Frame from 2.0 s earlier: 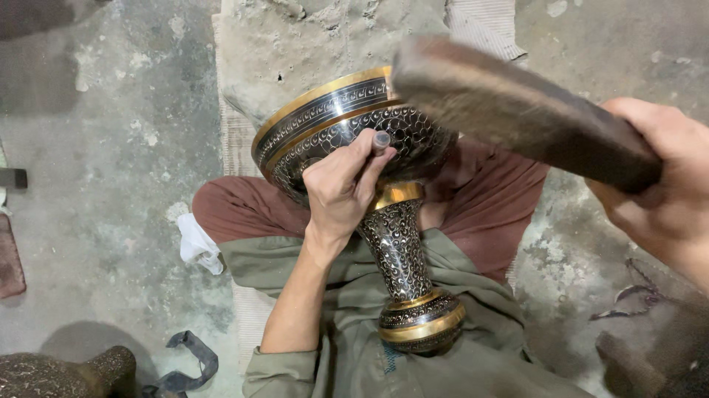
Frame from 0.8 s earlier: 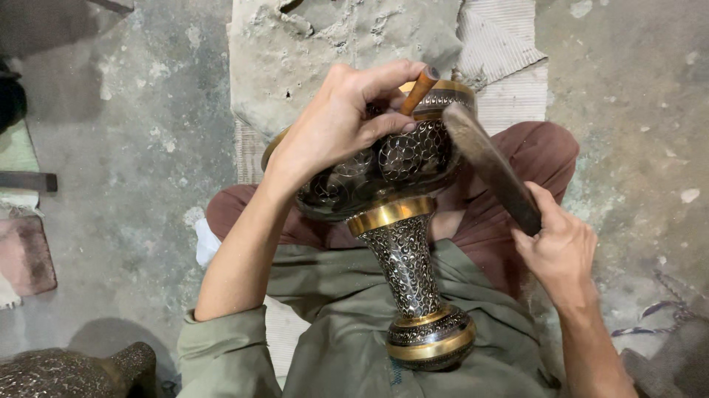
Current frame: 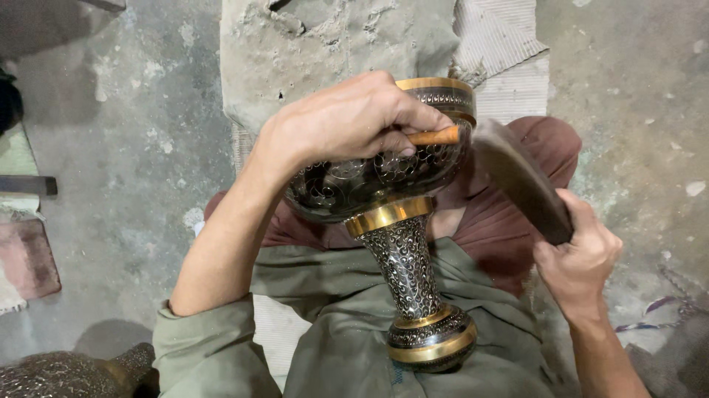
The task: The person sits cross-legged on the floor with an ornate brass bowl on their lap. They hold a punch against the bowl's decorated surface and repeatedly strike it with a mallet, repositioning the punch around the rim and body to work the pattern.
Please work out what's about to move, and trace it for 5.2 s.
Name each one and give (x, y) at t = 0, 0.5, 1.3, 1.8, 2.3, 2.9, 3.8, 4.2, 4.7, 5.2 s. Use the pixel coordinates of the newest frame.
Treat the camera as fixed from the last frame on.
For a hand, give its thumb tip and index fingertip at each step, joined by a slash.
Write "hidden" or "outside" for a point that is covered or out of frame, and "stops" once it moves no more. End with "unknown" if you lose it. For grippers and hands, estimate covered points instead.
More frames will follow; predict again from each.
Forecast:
orange-handled metal punch: (430, 137) (426, 119) (377, 100) (395, 96) (418, 107) (433, 139) (401, 113) (385, 119) (361, 133) (395, 110)
flat dark wooden mallet: (524, 182) (552, 148) (604, 35) (544, 75) (542, 117) (538, 178) (550, 103) (529, 86) (501, 95) (525, 118)
left hand: (415, 147)/(455, 125) (409, 139)/(441, 101) (389, 121)/(370, 76) (400, 121)/(392, 74) (409, 132)/(421, 90) (416, 153)/(446, 123) (401, 134)/(400, 95) (392, 133)/(381, 97) (378, 137)/(355, 120) (398, 136)/(397, 81)
right hand: (531, 217)/(552, 196) (563, 199)/(580, 177) (626, 89)/(615, 34) (604, 130)/(598, 87) (580, 167)/(594, 125) (554, 215)/(579, 189) (623, 151)/(614, 103) (634, 92)/(618, 35) (616, 88)/(584, 27) (599, 150)/(593, 111)

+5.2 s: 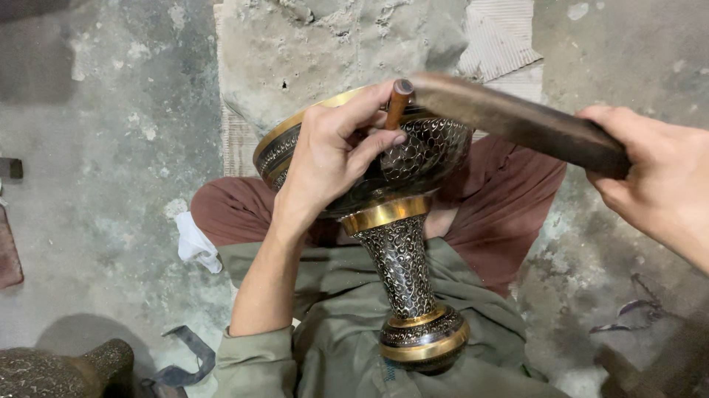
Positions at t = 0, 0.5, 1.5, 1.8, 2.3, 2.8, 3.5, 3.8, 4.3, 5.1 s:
orange-handled metal punch: (397, 108) (430, 131) (424, 134) (414, 129) (370, 142) (379, 139) (391, 135) (412, 129) (429, 156) (415, 153)
flat dark wooden mallet: (518, 124) (580, 151) (564, 140) (617, 86) (539, 70) (503, 134) (532, 135) (609, 122) (528, 188) (608, 177)
left hand: (397, 134)/(401, 79) (414, 154)/(442, 113) (412, 154)/(429, 119) (403, 150)/(414, 114) (383, 152)/(369, 122) (377, 159)/(357, 152) (397, 148)/(391, 107) (406, 154)/(413, 118) (412, 173)/(435, 143) (403, 172)/(419, 140)
right hand: (586, 159)/(584, 121) (563, 208)/(583, 178) (593, 201)/(603, 162) (612, 168)/(630, 116) (625, 123)/(630, 92) (625, 136)/(607, 85) (614, 168)/(605, 126) (597, 199)/(610, 158) (566, 222)/(586, 201) (591, 216)/(609, 197)

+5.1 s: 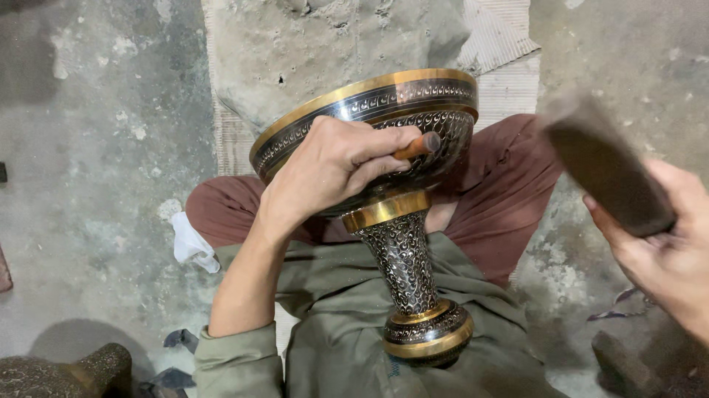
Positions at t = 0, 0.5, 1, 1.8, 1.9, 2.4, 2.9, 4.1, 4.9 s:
orange-handled metal punch: (415, 148) (397, 144) (392, 148) (384, 155) (390, 156) (429, 162) (436, 189) (395, 157) (262, 144)
flat dark wooden mallet: (607, 168) (581, 100) (479, 156) (522, 149) (519, 162) (530, 196) (553, 247) (512, 176) (513, 181)
left hand: (403, 168)/(419, 134) (395, 163)/(398, 135) (377, 167)/(365, 160) (395, 161)/(388, 155) (397, 162)/(397, 131) (416, 177)/(437, 151) (408, 199)/(437, 181) (398, 175)/(398, 151) (306, 145)/(285, 128)
right hand: (590, 207)/(608, 188) (628, 181)/(618, 129) (610, 169)/(596, 118) (612, 177)/(602, 133) (604, 196)/(601, 143) (543, 234)/(564, 207) (507, 255)/(530, 226) (566, 221)/(569, 181) (532, 229)/(548, 193)

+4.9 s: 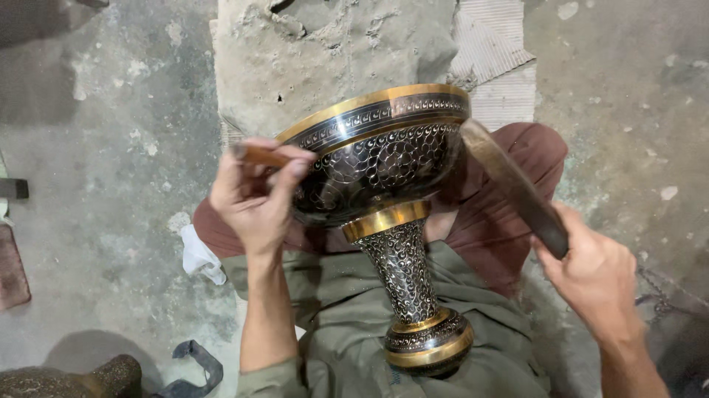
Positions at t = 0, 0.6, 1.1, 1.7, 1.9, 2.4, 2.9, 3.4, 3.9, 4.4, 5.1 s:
orange-handled metal punch: (265, 157) (254, 172) (231, 165) (411, 123) (406, 124) (407, 134) (424, 145) (441, 166) (430, 129) (432, 144) (406, 143)
flat dark wooden mallet: (514, 188) (455, 229) (466, 229) (497, 187) (494, 183) (578, 125) (519, 178) (519, 212) (500, 220) (514, 182) (524, 148)
left hand: (307, 157)/(286, 142) (276, 159)/(268, 143) (255, 164)/(232, 148) (411, 148)/(408, 103) (413, 149)/(406, 102) (409, 154)/(409, 110) (421, 163)/(432, 124) (426, 180)/(455, 154) (421, 157)/(444, 111) (420, 164)/(445, 122) (405, 164)/(410, 128)
right hand: (535, 236)/(550, 200) (445, 273)/(449, 254) (443, 274)/(446, 259) (487, 224)/(510, 201) (493, 223)/(512, 196) (567, 193)/(576, 154) (567, 214)/(574, 170) (527, 249)/(545, 225) (494, 254)/(510, 222) (537, 216)/(555, 189) (588, 190)/(577, 147)

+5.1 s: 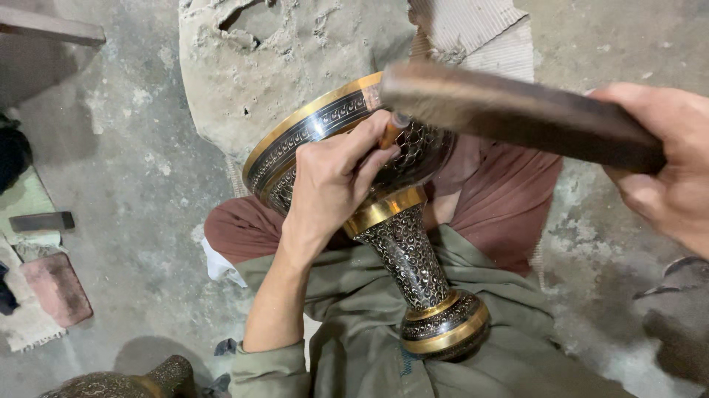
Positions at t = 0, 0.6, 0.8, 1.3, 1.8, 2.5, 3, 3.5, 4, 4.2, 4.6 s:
orange-handled metal punch: (390, 132) (352, 185) (349, 204) (373, 135) (402, 144) (422, 157) (411, 133) (425, 144) (408, 139) (392, 139) hidden
flat dark wooden mallet: (523, 115) (462, 143) (446, 165) (488, 144) (519, 153) (544, 183) (506, 195) (519, 173) (577, 117) (525, 126) (485, 136)
left hand: (393, 152)/(391, 116) (375, 163)/(361, 164) (373, 174)/(359, 166) (385, 151)/(372, 116) (402, 164)/(408, 124) (411, 172)/(431, 139) (403, 158)/(420, 119) (408, 164)/(431, 133) (399, 158)/(406, 121) (387, 159)/(389, 125) (370, 162)/(363, 159)
right hand: (601, 151)/(582, 106) (571, 142)/(552, 94) (587, 159)/(552, 109) (562, 175)/(547, 125) (588, 188)/(581, 147) (548, 220)/(568, 198) (511, 241)/(526, 203) (543, 208)/(571, 170) (589, 193)/(589, 131) (604, 172)/(592, 113) (612, 149)/(579, 98)

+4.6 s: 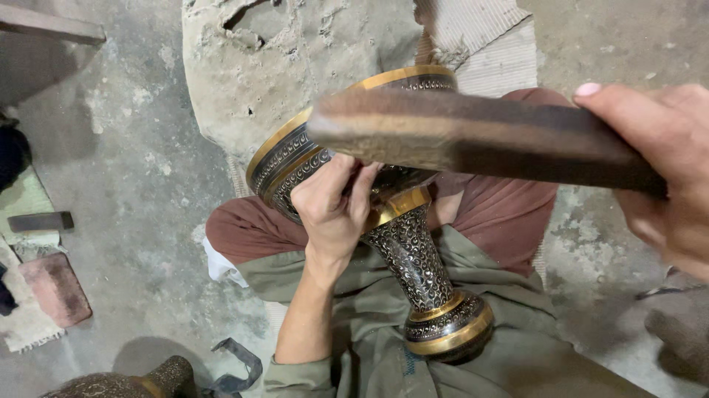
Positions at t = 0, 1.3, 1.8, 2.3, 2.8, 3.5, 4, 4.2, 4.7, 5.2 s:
orange-handled metal punch: hidden (386, 140) (414, 160) (410, 142) (421, 156) (367, 145) (374, 141) (376, 139) (383, 135) (408, 151)
flat dark wooden mallet: (487, 137) (583, 111) (504, 189) (497, 194) (516, 178) (502, 119) (444, 161) (388, 186) (497, 152) (538, 168)
left hand: (372, 163)/(365, 159) (388, 161)/(388, 122) (405, 175)/(428, 144) (403, 168)/(427, 133) (407, 171)/(434, 144) (375, 158)/(368, 132) (360, 177)/(348, 180) (361, 179)/(344, 172) (387, 159)/(383, 110) (398, 168)/(414, 129)
right hand: (615, 150)/(583, 99) (565, 191)/(587, 131) (540, 218)/(565, 185) (514, 236)/(528, 198) (547, 213)/(563, 172) (608, 164)/(571, 101) (583, 134)/(517, 95) (585, 151)/(516, 115) (561, 198)/(548, 141) (566, 192)/(587, 155)

